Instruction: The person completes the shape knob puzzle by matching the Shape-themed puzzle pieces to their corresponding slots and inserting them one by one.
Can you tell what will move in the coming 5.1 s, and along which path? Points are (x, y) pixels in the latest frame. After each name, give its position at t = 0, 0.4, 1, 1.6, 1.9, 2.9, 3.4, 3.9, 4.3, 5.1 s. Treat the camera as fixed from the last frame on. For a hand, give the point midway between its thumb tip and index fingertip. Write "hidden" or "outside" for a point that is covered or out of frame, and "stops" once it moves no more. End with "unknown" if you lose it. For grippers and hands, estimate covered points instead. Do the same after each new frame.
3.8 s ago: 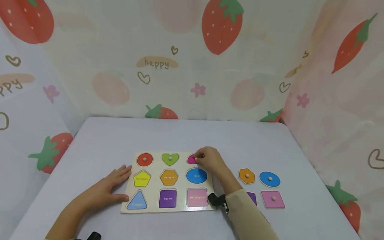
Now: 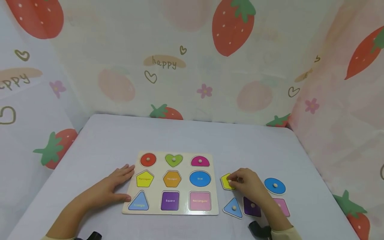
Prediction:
yellow pentagon puzzle piece: (229, 181) (228, 177) (216, 171) (196, 166) (184, 166) (154, 159) (150, 164) (146, 171) (145, 176) (143, 179)
right hand: (224, 176) (222, 173) (211, 167) (193, 163) (183, 162) (155, 156) (152, 160) (147, 166) (146, 170) (144, 173)

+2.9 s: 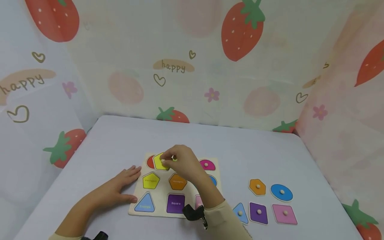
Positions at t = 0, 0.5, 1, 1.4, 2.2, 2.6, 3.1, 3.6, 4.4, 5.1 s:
yellow pentagon puzzle piece: (161, 161) (157, 166) (153, 173) (151, 178) stops
right hand: (162, 158) (159, 162) (154, 168) (153, 172) (151, 174) (151, 175) (155, 167) (184, 169) (236, 175) (248, 177)

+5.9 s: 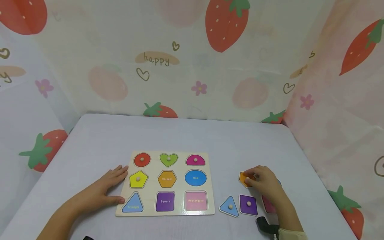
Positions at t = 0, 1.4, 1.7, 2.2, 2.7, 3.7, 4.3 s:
orange hexagon puzzle piece: (247, 179) (240, 170) (231, 164) (206, 160) (181, 162) (167, 174) (166, 178)
right hand: (238, 173) (234, 167) (225, 161) (202, 157) (179, 159) (166, 171) (164, 174)

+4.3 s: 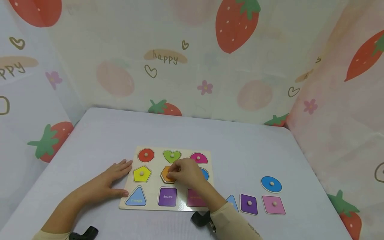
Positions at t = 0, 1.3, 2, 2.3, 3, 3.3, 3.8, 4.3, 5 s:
right hand: (168, 171) (167, 172) (171, 166) (181, 164) (220, 165) (238, 164) (253, 161) (262, 166) (264, 175)

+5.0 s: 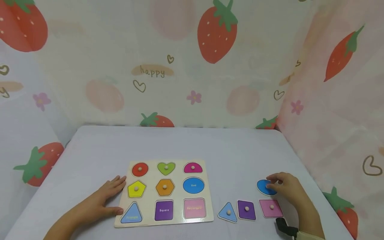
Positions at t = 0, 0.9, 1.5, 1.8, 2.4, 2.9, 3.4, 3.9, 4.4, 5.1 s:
blue oval puzzle piece: (267, 187) (267, 187) (267, 184) (267, 177) (254, 168) (236, 163) (216, 162) (204, 166) (198, 171) (194, 179)
right hand: (259, 178) (259, 182) (260, 179) (258, 174) (247, 165) (230, 160) (212, 159) (200, 164) (196, 168) (192, 174)

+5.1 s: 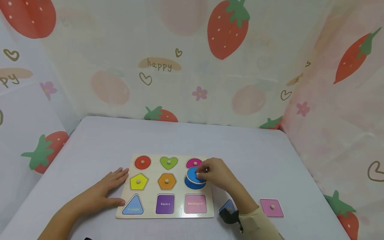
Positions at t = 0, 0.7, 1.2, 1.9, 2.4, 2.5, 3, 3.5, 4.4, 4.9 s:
right hand: (194, 171) (191, 175) (190, 176) (191, 176) (193, 169) (194, 167) (208, 172) (219, 180) (223, 195) (223, 201)

